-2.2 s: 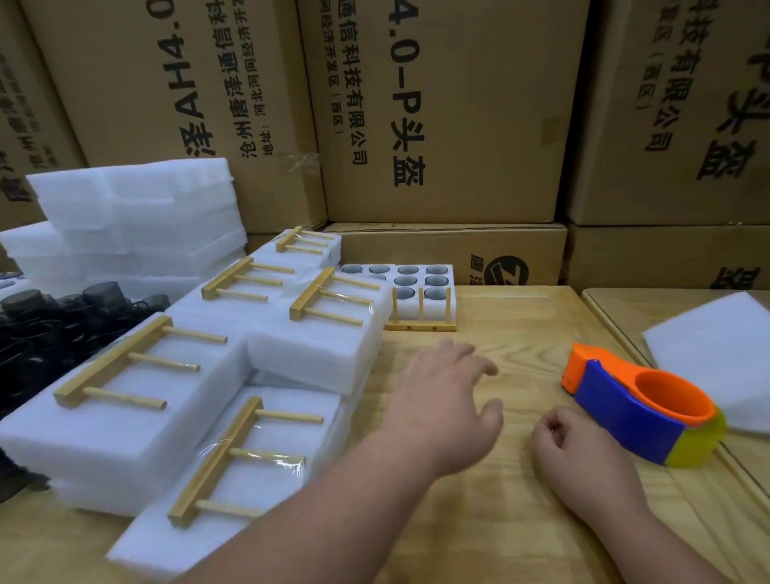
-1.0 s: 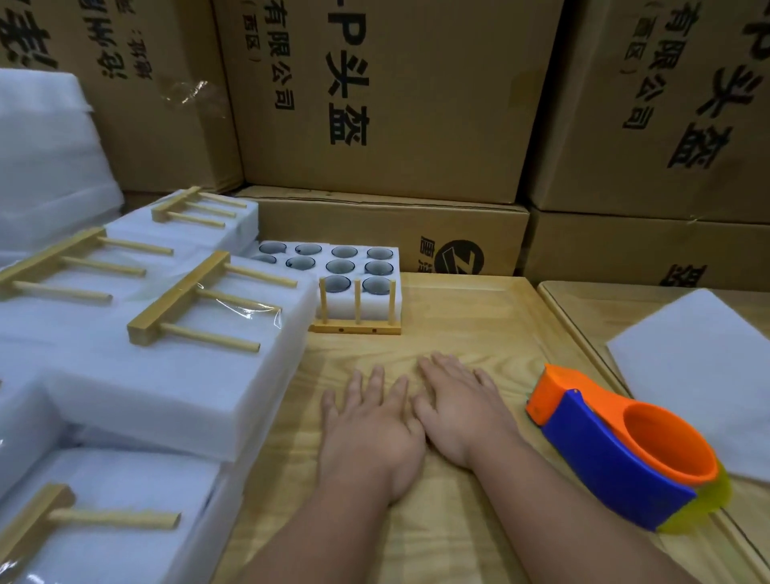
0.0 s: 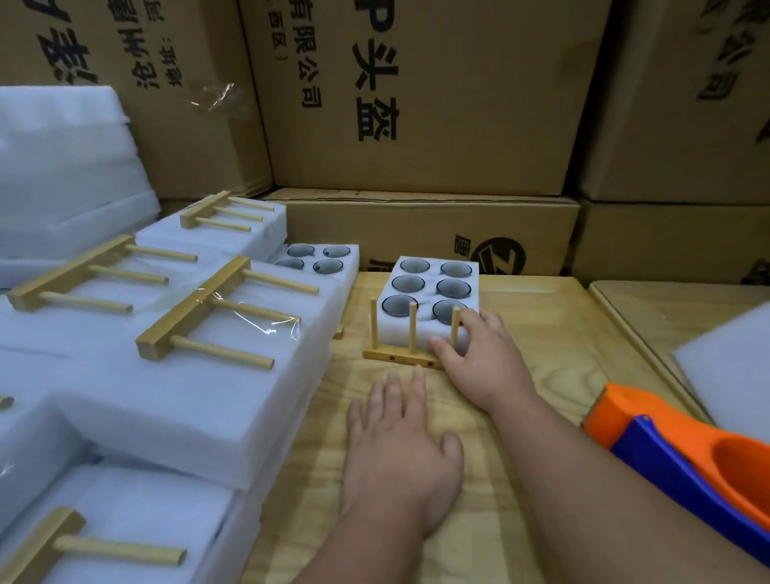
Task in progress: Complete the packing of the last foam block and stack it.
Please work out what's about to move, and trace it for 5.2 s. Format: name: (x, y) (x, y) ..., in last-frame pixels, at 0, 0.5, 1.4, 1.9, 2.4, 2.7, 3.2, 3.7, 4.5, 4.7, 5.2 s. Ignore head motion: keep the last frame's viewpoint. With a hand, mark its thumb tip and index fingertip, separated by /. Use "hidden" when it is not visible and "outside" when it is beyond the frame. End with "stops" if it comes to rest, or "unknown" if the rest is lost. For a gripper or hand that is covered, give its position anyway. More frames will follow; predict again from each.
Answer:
white foam block with six glass cups: (430, 301) (467, 358) (488, 430) (530, 501) (543, 548) (538, 546) outside stops
wooden three-peg rack: (411, 348) (437, 421) (413, 443) (400, 425) (403, 449) (375, 443) (389, 455) (386, 479) stops
thin white foam sheet: (734, 367) (734, 367) (734, 367) (734, 367) (734, 367) (734, 367) (734, 367) outside outside (637, 352) (541, 495)
left hand: (445, 425)/(410, 360) (403, 395)/(380, 367) (331, 410)/(353, 415) (312, 414)/(338, 425) (312, 441)/(328, 439) (333, 467)/(322, 477) (403, 477)/(382, 461) outside outside outside outside/(459, 510)
right hand: (432, 340)/(450, 317) (463, 417)/(492, 381) (533, 474)/(530, 459) (591, 574)/(574, 569) outside outside outside outside outside outside/(763, 430) (699, 564)/outside

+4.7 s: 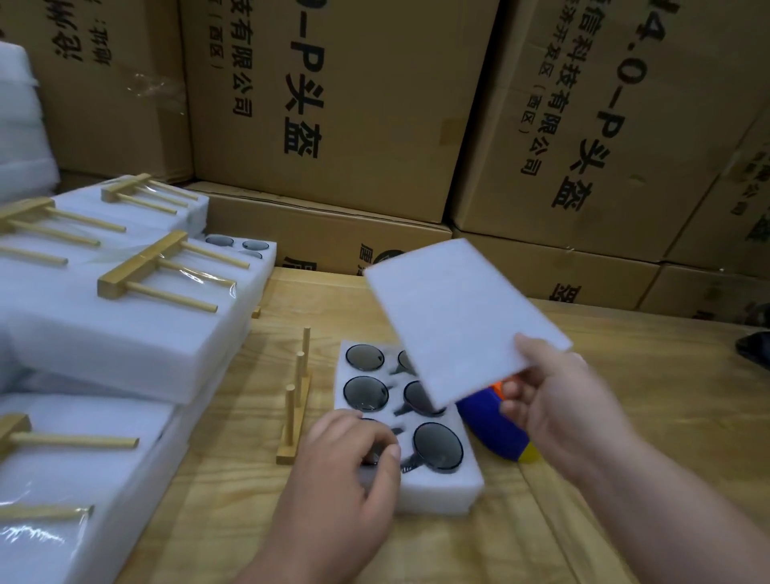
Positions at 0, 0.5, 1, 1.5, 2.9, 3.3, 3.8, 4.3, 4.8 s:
white foam block with six glass cups: (403, 427) (403, 427) (410, 502) (409, 503) (408, 503) (408, 505) (407, 525) (404, 526) (400, 524)
thin white foam sheet: (463, 319) (391, 407) (399, 413) (404, 414) (403, 413) (404, 414) (407, 429) stops
left hand: (390, 449)/(392, 463) (348, 439)/(347, 396) (360, 442)/(361, 379) (347, 445)/(353, 381) (352, 444)/(365, 380) (344, 437)/(359, 384) (345, 449)/(360, 388) (251, 432)/(292, 423) (318, 399)/(326, 388)
right hand: (509, 339)/(505, 346) (469, 410)/(472, 426) (468, 420)/(453, 408) (573, 385)/(545, 383) (451, 390)/(438, 373) (468, 428)/(433, 391) (469, 468)/(445, 410) (471, 433)/(460, 403) (485, 416)/(463, 405)

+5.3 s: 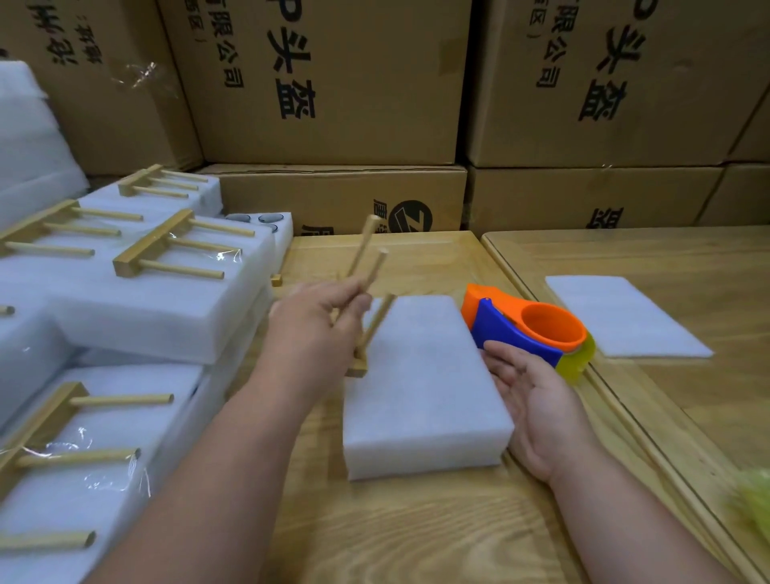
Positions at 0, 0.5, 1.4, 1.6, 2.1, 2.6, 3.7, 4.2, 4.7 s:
white foam block with six glass cups: (423, 455) (423, 455) (424, 453) (424, 468) (417, 473) stops
wooden three-peg rack: (363, 311) (398, 361) stops
thin white foam sheet: (421, 367) (421, 367) (419, 365) (418, 375) (406, 380) stops
blue and orange tape dispenser: (527, 330) (527, 330) (527, 330) (527, 330) (505, 333) (542, 282) (451, 344) (439, 344) (402, 230)
left hand: (364, 293)/(378, 277) (394, 303)/(390, 265) (368, 368)/(378, 322) (362, 382)/(377, 336) (337, 361)/(343, 339) (360, 345)/(330, 296) (338, 196)/(370, 264) (346, 246)/(339, 294) (299, 170)/(331, 203)
right hand: (501, 349)/(478, 344) (495, 353)/(479, 340) (481, 343)/(464, 320) (485, 354)/(467, 330) (494, 318)/(526, 318) (530, 283)/(534, 302) (463, 394)/(431, 364) (460, 422)/(427, 381) (459, 296)/(441, 270)

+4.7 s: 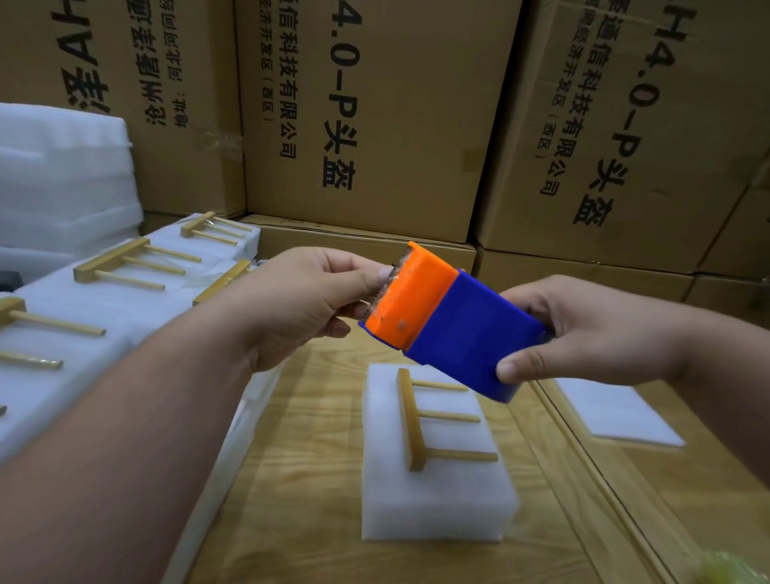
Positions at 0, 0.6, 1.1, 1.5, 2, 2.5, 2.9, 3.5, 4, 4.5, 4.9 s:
blue and orange tape dispenser: (455, 321) (459, 340) (464, 330) (556, 357) (484, 323) (439, 324) (464, 349) (497, 371) (508, 389) (579, 408) (568, 426)
left hand: (394, 275)/(404, 294) (393, 312)/(398, 329) (390, 274)/(397, 291) (344, 323)/(350, 342) (338, 406)/(348, 418) (357, 427)/(337, 414) (378, 407)/(358, 369) (454, 430)/(399, 360) (426, 421)/(415, 369) (426, 423)/(415, 370) (505, 431)/(477, 351)
right hand: (494, 376)/(481, 354) (495, 385)/(478, 361) (486, 303)/(486, 344) (564, 329)/(561, 354) (437, 291)/(476, 306) (386, 298)/(427, 302) (416, 326)/(452, 329) (457, 339)/(481, 349) (474, 349)/(497, 371) (559, 371)/(567, 397) (544, 390)/(572, 414)

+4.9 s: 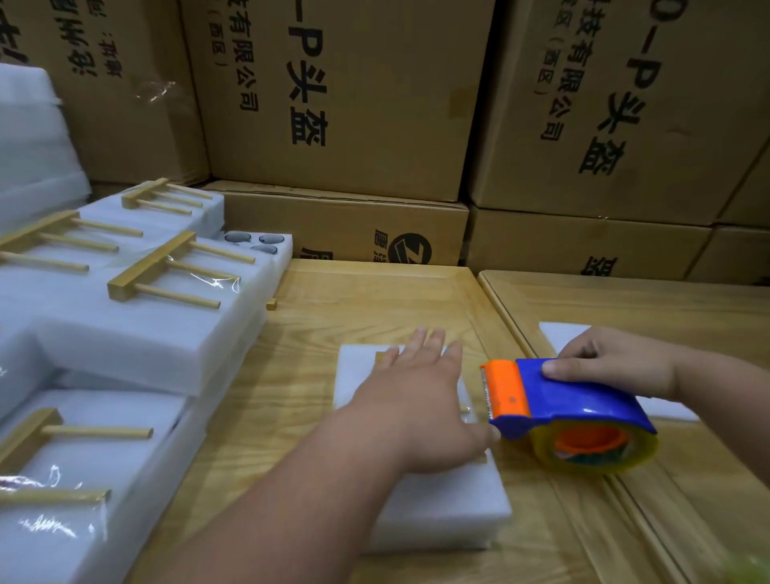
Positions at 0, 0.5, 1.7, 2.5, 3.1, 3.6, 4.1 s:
blue and orange tape dispenser: (569, 412) (566, 405) (576, 409) (550, 430) (574, 483) (586, 498) (566, 372)
left hand: (492, 423)/(461, 328) (496, 423)/(454, 345) (496, 426)/(459, 345) (496, 428)/(482, 357) (502, 435)/(481, 365) (506, 435)/(478, 364) (501, 433)/(470, 357)
right hand: (541, 372)/(573, 397) (603, 431)/(555, 362) (603, 437)/(543, 350) (553, 425)/(479, 371) (561, 482)/(520, 438) (552, 479)/(555, 455) (547, 376)/(575, 317)

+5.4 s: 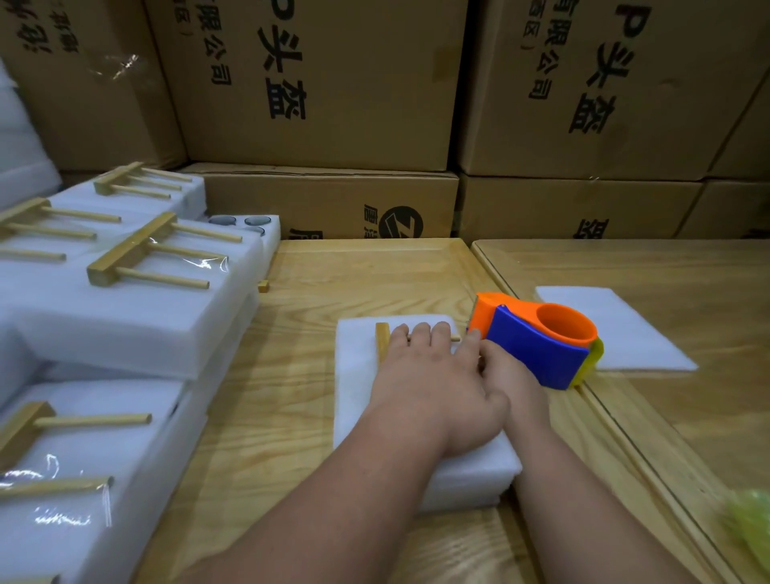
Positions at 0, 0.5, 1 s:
left hand: (490, 385)/(477, 322) (496, 393)/(479, 346) (467, 443)/(462, 382)
right hand: (463, 357)/(461, 360) (462, 370)/(464, 375) (451, 381)/(461, 395)

